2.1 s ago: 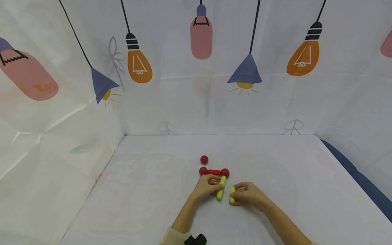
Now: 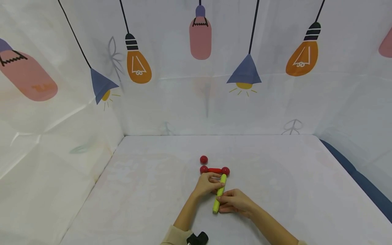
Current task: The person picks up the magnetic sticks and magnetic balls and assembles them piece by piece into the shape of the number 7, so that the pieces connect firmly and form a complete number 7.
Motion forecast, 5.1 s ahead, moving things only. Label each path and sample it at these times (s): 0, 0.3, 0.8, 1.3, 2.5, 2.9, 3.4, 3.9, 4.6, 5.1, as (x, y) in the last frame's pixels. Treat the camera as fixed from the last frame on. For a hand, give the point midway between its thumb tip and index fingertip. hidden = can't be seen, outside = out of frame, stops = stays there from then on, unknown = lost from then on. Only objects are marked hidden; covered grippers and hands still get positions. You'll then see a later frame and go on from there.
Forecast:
yellow-green magnetic stick: (217, 204) (217, 205) (217, 203) (217, 204) (217, 203) (217, 199) (217, 197) (217, 195) stops
red magnetic ball: (204, 160) (204, 160) (204, 160) (204, 160) (203, 159) (197, 161) (195, 166) (197, 175) (204, 187) (207, 192)
left hand: (224, 183) (224, 183) (213, 176) (203, 167) (205, 159) (198, 160) (195, 166) (198, 176) (206, 189) (209, 194)
right hand: (218, 202) (218, 202) (218, 201) (217, 201) (218, 200) (217, 197) (218, 194) (218, 192) stops

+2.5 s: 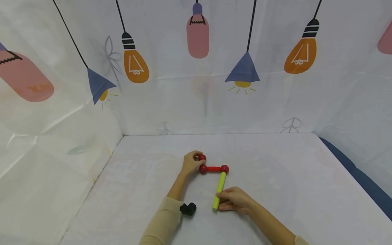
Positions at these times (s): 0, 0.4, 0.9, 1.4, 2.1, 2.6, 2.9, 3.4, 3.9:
yellow-green magnetic stick: (216, 202) (216, 198) (216, 196) (216, 194) (216, 193) (217, 192) (216, 192) (216, 189) (217, 187)
red magnetic ball: (202, 159) (196, 160) (194, 165) (196, 174) (203, 187) (206, 192) (207, 194) stops
red and yellow-green stick-and-ball assembly: (223, 176) (223, 174) (223, 171) (223, 171) (223, 170) (222, 169) (222, 169) (222, 166) (222, 165)
left hand: (204, 158) (197, 160) (194, 166) (197, 175) (205, 188) (208, 194) (209, 195) (210, 197) (210, 198)
right hand: (217, 199) (217, 196) (217, 193) (217, 192) (217, 190) (217, 189) (217, 189) (218, 186) (218, 184)

